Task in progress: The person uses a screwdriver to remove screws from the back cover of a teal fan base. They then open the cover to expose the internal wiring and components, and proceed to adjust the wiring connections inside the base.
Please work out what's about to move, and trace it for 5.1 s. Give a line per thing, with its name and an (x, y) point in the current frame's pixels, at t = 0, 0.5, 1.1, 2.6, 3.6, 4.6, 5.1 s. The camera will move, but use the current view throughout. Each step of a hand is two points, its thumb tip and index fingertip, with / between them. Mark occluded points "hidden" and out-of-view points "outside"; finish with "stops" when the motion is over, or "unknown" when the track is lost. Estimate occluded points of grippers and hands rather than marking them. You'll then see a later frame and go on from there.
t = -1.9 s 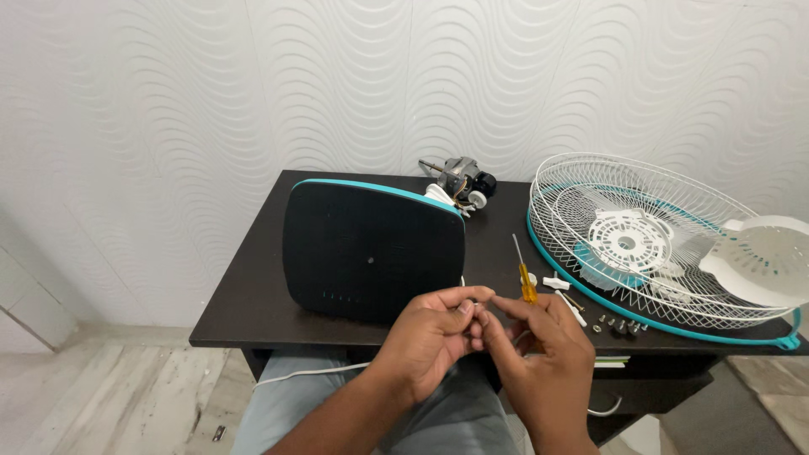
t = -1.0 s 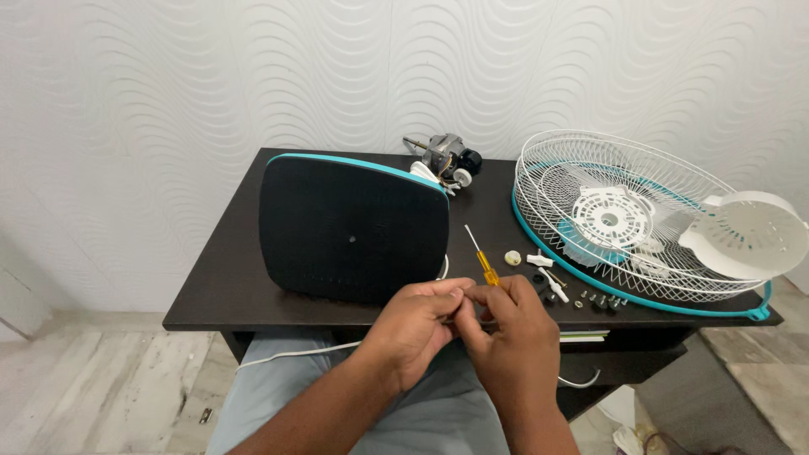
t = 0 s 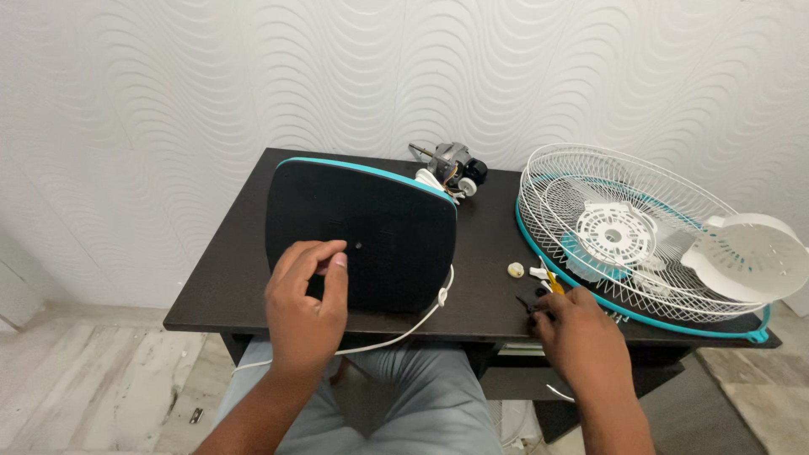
yellow-handled screwdriver: (554, 282) (466, 259) (418, 278) (405, 202) (414, 203) (414, 214) (413, 220)
teal fan base: (364, 233) (357, 238) (386, 220) (349, 189) (342, 194) (460, 213) (346, 187)
black base cover: (359, 239) (352, 246) (345, 229) (299, 177) (223, 217) (355, 166) (581, 225)
left hand: (339, 257)/(343, 247) (321, 264)/(255, 242) (320, 240)/(292, 218) (329, 245)/(311, 214) (254, 244)/(223, 242) (354, 246)/(355, 247) (536, 253)/(536, 251)
right hand: (538, 317)/(544, 305) (430, 279)/(446, 263) (396, 301)/(399, 304) (392, 204)/(412, 192) (395, 204)/(414, 193) (401, 209)/(409, 200) (396, 233)/(408, 213)

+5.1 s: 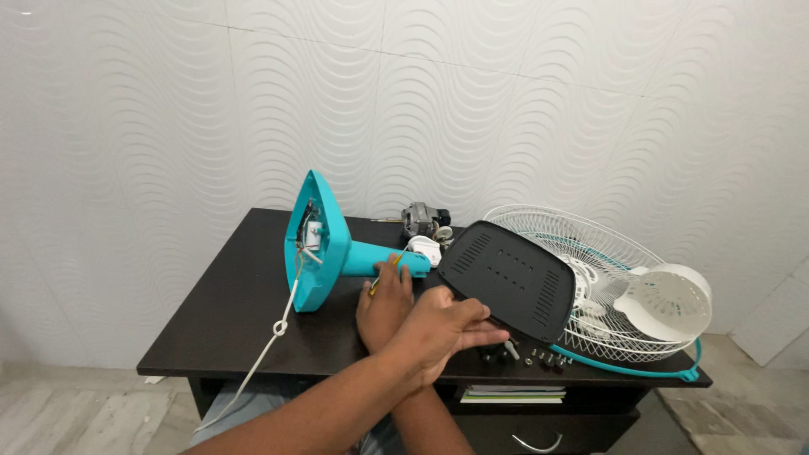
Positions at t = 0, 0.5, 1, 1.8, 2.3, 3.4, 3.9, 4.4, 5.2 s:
yellow-handled screwdriver: (383, 273) (391, 271) (388, 271) (383, 271) (359, 263) (304, 279) (350, 229) (394, 211) (424, 291)
teal fan base: (321, 244) (323, 245) (320, 239) (318, 241) (307, 234) (256, 274) (297, 210) (314, 220) (348, 280)
black base cover: (508, 279) (542, 286) (527, 285) stops
left hand: (484, 303)/(486, 302) (514, 304)/(521, 316) (391, 257)/(396, 245) (293, 263)/(279, 255) (278, 255)/(278, 248) (230, 330)/(234, 309) (280, 249)/(284, 241) (263, 209)/(231, 192) (287, 265)/(288, 273)
right hand: (366, 285)/(378, 267) (369, 290)/(380, 269) (364, 287)/(376, 267) (357, 280)/(379, 251) (316, 282)/(353, 244) (244, 321)/(279, 264) (295, 258)/(354, 213) (371, 249)/(386, 223) (401, 284)/(417, 279)

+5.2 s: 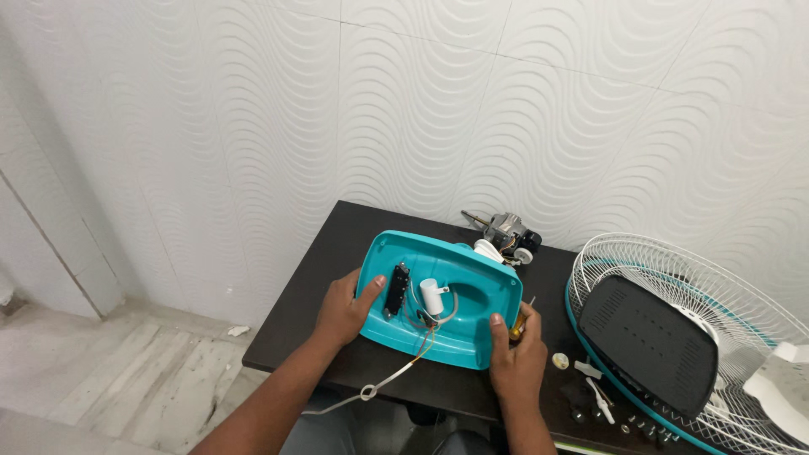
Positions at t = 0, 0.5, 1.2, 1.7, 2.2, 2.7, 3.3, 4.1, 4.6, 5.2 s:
yellow-handled screwdriver: (520, 325) (525, 332) (521, 329) (514, 343) (510, 347) (506, 348) (500, 349) (506, 341) stops
left hand: (383, 278)/(380, 282) (384, 274)/(382, 295) (370, 267)/(367, 297) (371, 267)/(367, 296) (367, 270)/(369, 297) (365, 277)/(366, 298) (300, 388)/(283, 379) (281, 431)/(263, 437) (283, 447)/outside (372, 274)/(343, 244)
right hand: (496, 315)/(511, 308) (511, 313)/(515, 311) (502, 315)/(506, 318) (492, 320)/(491, 326) (489, 329)/(487, 332) (488, 322)/(482, 337) (480, 322)/(477, 344) (486, 316)/(484, 332) (487, 315)/(487, 322) (491, 320)/(490, 320)

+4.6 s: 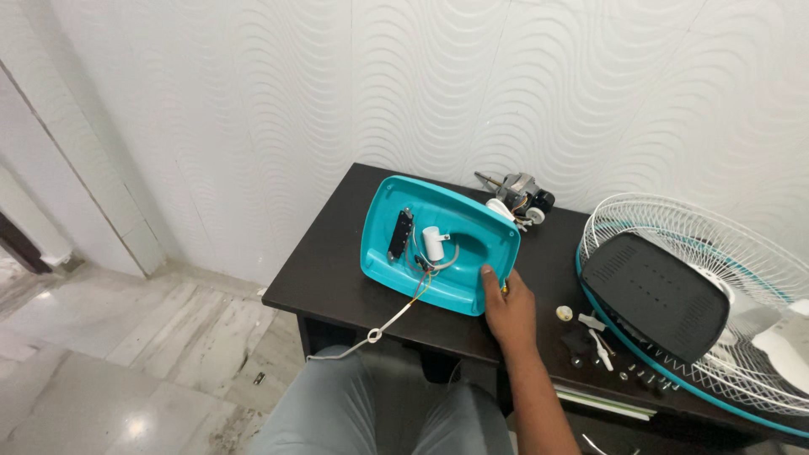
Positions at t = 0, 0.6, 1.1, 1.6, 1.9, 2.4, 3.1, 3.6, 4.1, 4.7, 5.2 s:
yellow-handled screwdriver: (504, 288) (503, 292) (518, 261) (533, 259) (527, 262) hidden hidden (544, 282) (453, 285) (463, 281) (461, 282)
left hand: (302, 380)/(283, 395) (376, 226)/(348, 201) (386, 237)/(389, 247) (400, 251)/(395, 248) (401, 251)/(395, 249) (401, 252)/(395, 252) (394, 241)/(389, 237) (396, 248)/(392, 244) (399, 250)/(394, 249) stops
right hand: (487, 266)/(488, 273) (489, 269)/(490, 272) (508, 266)/(502, 279) (520, 263)/(508, 267) (519, 265)/(505, 284) (520, 263)/(503, 286) (521, 259)/(502, 286) (510, 270)/(530, 259) (457, 287)/(461, 276) (468, 277)/(468, 274) (471, 278)/(466, 277)

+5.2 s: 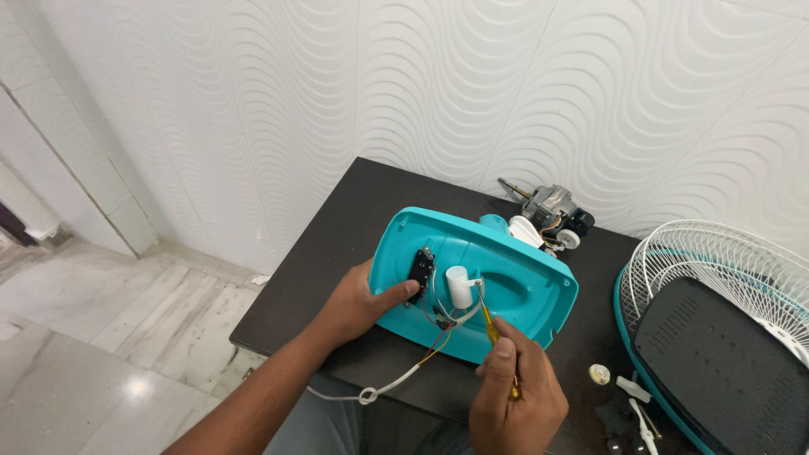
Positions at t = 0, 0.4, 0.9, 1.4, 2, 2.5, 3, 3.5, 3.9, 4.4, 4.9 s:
yellow-handled screwdriver: (494, 336) (498, 335) (495, 335) (498, 337) (497, 334) (492, 313) (495, 335) (489, 342) (495, 345) (499, 347) (512, 336)
left hand: (416, 285)/(406, 277) (416, 285)/(406, 280) (418, 287)/(406, 275) (415, 297)/(406, 264) (420, 306)/(412, 265) stops
right hand: (510, 336)/(501, 327) (515, 334)/(504, 324) (497, 335)/(500, 324) (495, 334)/(505, 318) (487, 326)/(483, 326) (487, 326)/(495, 304) (480, 322)/(499, 322) (477, 327)/(492, 329) (481, 326)/(495, 339) (482, 332)/(504, 324) (498, 341)/(510, 319)

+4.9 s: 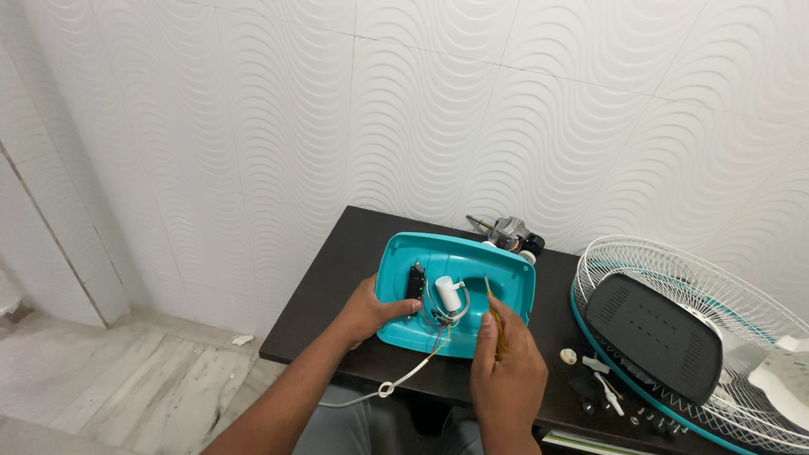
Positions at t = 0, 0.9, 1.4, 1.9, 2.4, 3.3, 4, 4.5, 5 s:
yellow-handled screwdriver: (496, 316) (483, 282) (483, 282) (496, 290) (572, 374) (643, 425) (562, 422) (430, 353) (431, 355)
small metal screw: (461, 283) (458, 283) (457, 281) (471, 291) (543, 374) (611, 412) hidden hidden hidden
right hand: (486, 320)/(492, 305) (453, 288)/(462, 290) (454, 287)/(464, 284) (466, 296)/(473, 292) (542, 383)/(551, 373) (610, 423)/(616, 417) (549, 429)/(587, 413) (420, 353)/(425, 333) (424, 358)/(431, 344)

